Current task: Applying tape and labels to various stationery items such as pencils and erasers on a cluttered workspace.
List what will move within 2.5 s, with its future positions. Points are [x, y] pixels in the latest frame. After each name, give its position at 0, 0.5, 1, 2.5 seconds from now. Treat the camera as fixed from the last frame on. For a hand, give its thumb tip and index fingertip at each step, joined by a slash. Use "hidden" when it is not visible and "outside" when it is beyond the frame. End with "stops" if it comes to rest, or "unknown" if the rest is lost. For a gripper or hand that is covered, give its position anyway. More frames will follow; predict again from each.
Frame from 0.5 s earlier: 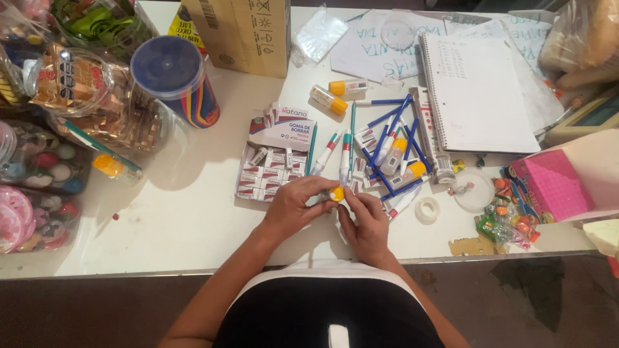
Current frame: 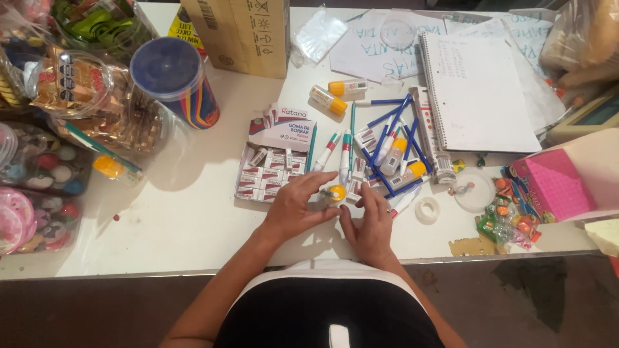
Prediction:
yellow-capped glue stick bundled with a green pencil: [336, 194] [298, 189] [84, 210] [96, 192]
left hand: [340, 212]/[338, 177] [304, 203]/[302, 174] [93, 213]/[76, 197] [119, 197]/[79, 193]
right hand: [346, 206]/[365, 183] [346, 210]/[363, 191] [340, 212]/[354, 193] [337, 210]/[353, 192]

